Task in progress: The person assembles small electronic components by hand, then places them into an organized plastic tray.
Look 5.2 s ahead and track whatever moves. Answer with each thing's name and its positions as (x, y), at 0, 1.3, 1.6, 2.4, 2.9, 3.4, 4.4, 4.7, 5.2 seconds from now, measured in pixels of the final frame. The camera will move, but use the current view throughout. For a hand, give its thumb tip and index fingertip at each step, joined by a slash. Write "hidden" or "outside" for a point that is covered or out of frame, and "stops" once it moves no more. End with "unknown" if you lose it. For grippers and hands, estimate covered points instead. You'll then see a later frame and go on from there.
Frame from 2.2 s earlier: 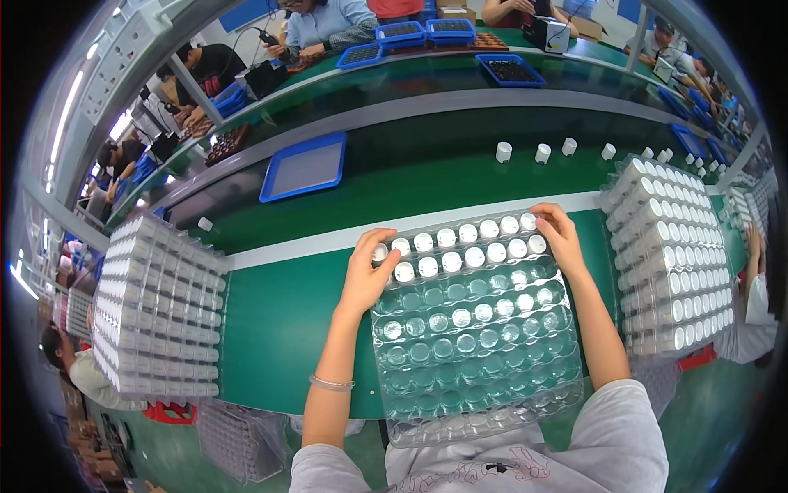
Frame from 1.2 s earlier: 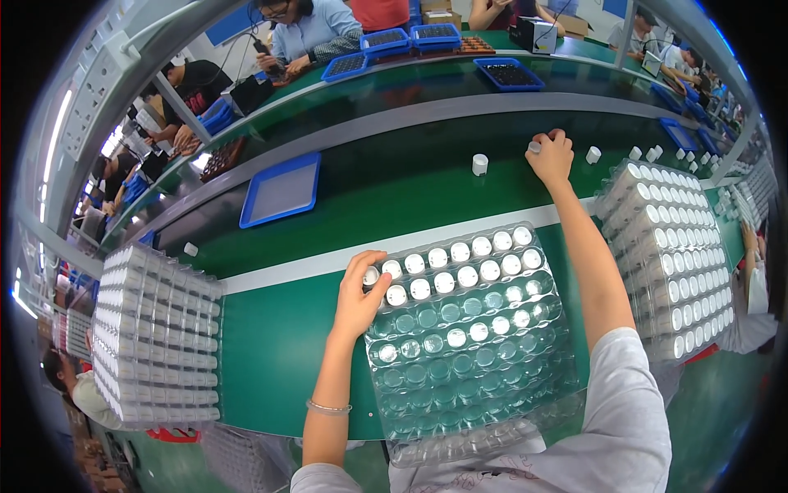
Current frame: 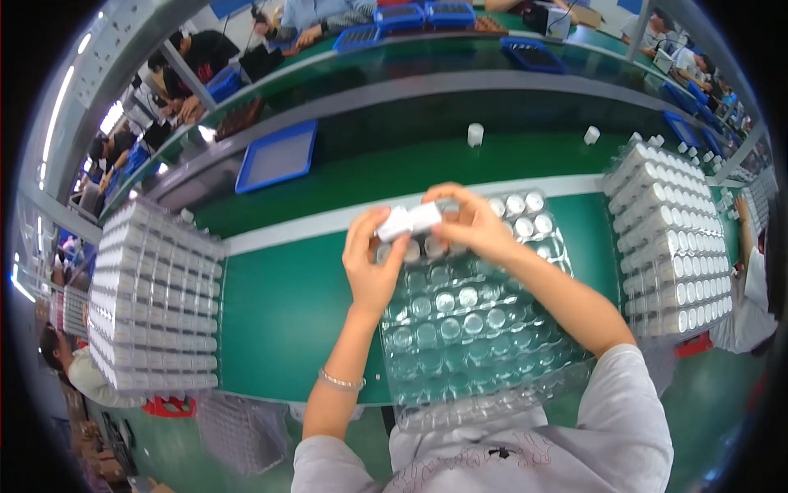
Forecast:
white cylindrical charger plug: (394, 224) (408, 221) (412, 233) (433, 258) (411, 237) (409, 232) (403, 234) (390, 224) (396, 230)
white cylindrical charger plug: (424, 217) (434, 210) (441, 222) (438, 218) (443, 214) (440, 225) (423, 215) stops
left hand: (405, 235)/(389, 211) (409, 234)/(398, 205) (407, 234)/(408, 214) (434, 266)/(429, 211) (407, 237)/(403, 216) (404, 242)/(401, 217) (409, 247)/(398, 211) (403, 241)/(380, 196) (401, 248)/(375, 202)
right hand: (432, 231)/(423, 201) (446, 210)/(436, 194) (446, 192)/(445, 214) (445, 190)/(449, 211) (451, 184)/(453, 205) (444, 193)/(448, 216) (436, 209)/(421, 205) (430, 235)/(416, 211) (428, 235)/(422, 206)

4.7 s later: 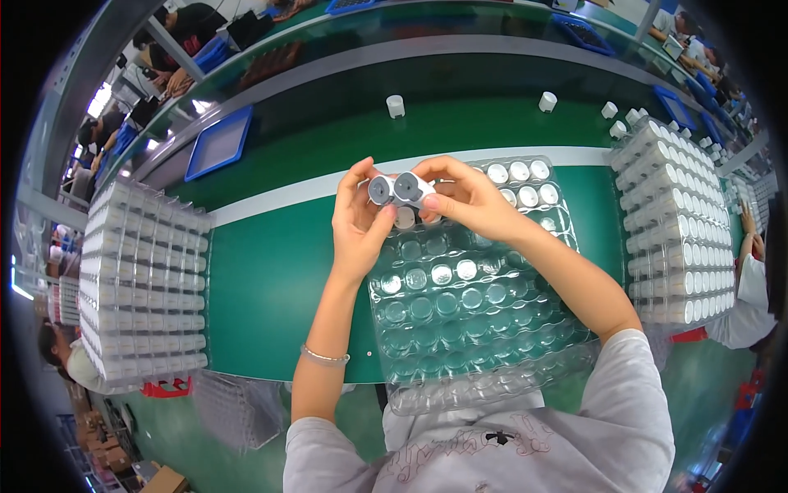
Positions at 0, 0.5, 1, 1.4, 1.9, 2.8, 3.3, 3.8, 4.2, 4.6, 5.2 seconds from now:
white cylindrical charger plug: (382, 190) (388, 195) (380, 246) (382, 252) (382, 252) (382, 252) (382, 252) hidden hidden hidden hidden
white cylindrical charger plug: (411, 189) (415, 183) (409, 242) stops
white cylindrical charger plug: (618, 128) (618, 128) (618, 128) (618, 128) (618, 128) (541, 79) (561, 104) (456, 124) (400, 198) (409, 202) (412, 202)
white cylindrical charger plug: (609, 110) (609, 110) (609, 110) (609, 110) (609, 110) (609, 110) (570, 92) (448, 124) (446, 187) stops
left hand: (396, 208)/(372, 159) (394, 215)/(366, 165) (379, 268)/(387, 232) (377, 225)/(363, 178) (382, 223)/(371, 180) (381, 229)/(370, 186) (378, 226)/(367, 184) (427, 216)/(412, 173) (419, 211)/(405, 180) (424, 217)/(410, 189) unknown
right hand: (426, 202)/(412, 176) (424, 202)/(418, 170) (418, 256)/(399, 230) (409, 254)/(401, 234) (549, 104)/(555, 84) (536, 89)/(533, 70) (562, 111)/(569, 104) (497, 124)/(499, 121) (463, 195)/(458, 169) (466, 202)/(455, 168) (464, 205)/(479, 187)

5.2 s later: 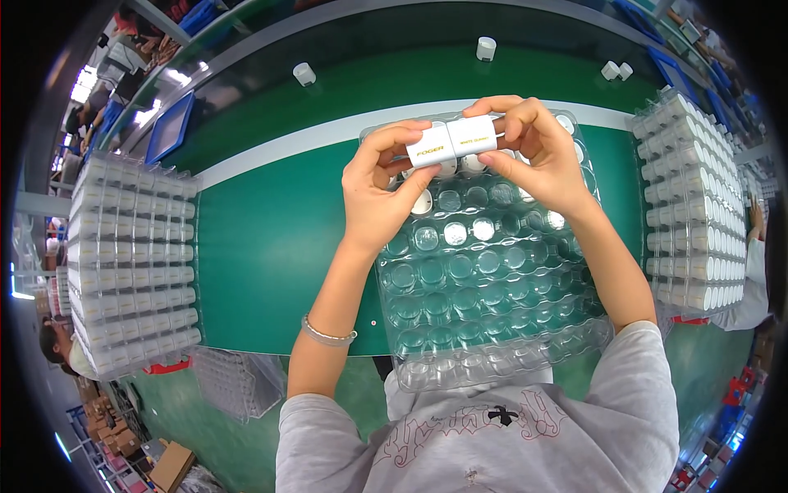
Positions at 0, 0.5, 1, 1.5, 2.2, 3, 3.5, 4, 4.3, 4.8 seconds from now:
white cylindrical charger plug: (431, 146) (432, 146) (437, 150) (434, 161) (432, 165) (433, 161) (453, 200) stops
white cylindrical charger plug: (472, 136) (479, 148) (479, 146) (473, 145) (473, 156) (472, 151) (485, 184) (483, 186) stops
right hand: (485, 157)/(503, 137) (486, 133)/(482, 128) (490, 113)/(479, 138) (479, 166)/(471, 127) (479, 178)/(475, 132) (475, 182)/(470, 133) (490, 202)/(475, 179) (486, 208)/(476, 173) (479, 182)/(472, 153) (481, 167)/(473, 159)

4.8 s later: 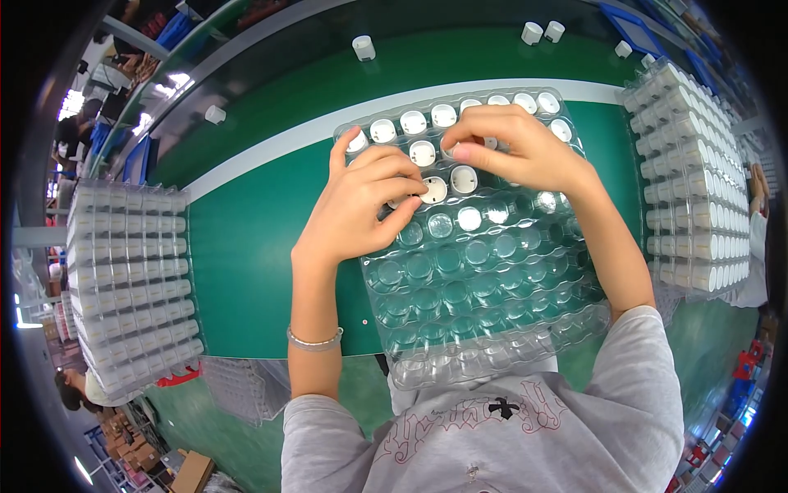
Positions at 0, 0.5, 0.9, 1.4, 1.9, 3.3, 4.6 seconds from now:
left hand: (412, 201)/(417, 194) (415, 206)/(419, 195) (398, 187)/(415, 171) (416, 194)/(418, 188) (419, 192)/(417, 186) (428, 184)/(430, 174) unknown
right hand: (461, 154)/(453, 146) (458, 202)/(454, 189) (458, 185)/(449, 174) (469, 171)/(460, 165) (473, 125)/(465, 107) (475, 105)/(463, 88) (460, 119)/(449, 104)

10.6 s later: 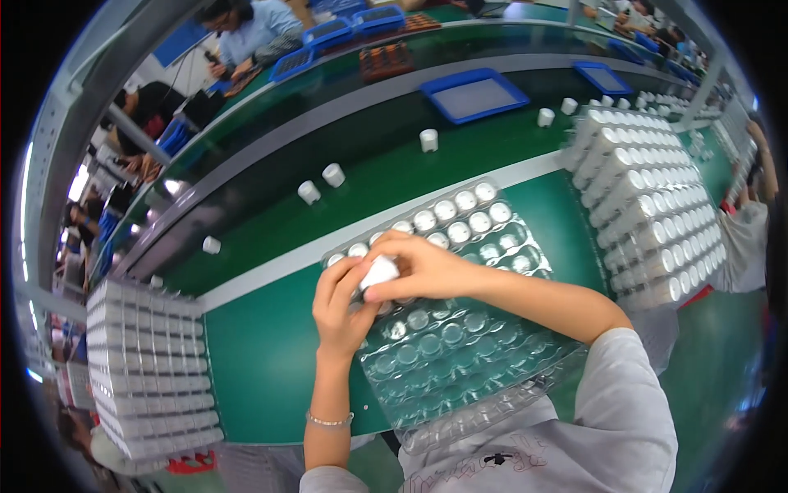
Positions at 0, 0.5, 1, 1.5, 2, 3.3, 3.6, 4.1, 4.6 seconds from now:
white cylindrical charger plug: (367, 285) (344, 270) (339, 273) (338, 273) (340, 270) (355, 279) (351, 277) (366, 282) (446, 268)
white cylindrical charger plug: (382, 271) (369, 251) (374, 254) (374, 253) (373, 252) (386, 262) (369, 256) (410, 252) (468, 253)
left hand: (379, 286)/(365, 263) (362, 277)/(357, 253) (370, 273)/(344, 248) (368, 273)/(337, 255) (364, 271)/(340, 257) (366, 276)/(361, 253) (379, 281)/(335, 228) (385, 289)/(357, 254) (452, 283)/(447, 261)
right hand: (373, 296)/(366, 270) (398, 258)/(381, 226) (405, 258)/(386, 229) (404, 261)/(385, 234) (399, 260)/(399, 242) (394, 237)/(403, 249) (394, 262)/(396, 239) (434, 257)/(411, 237) (469, 249)/(457, 216)

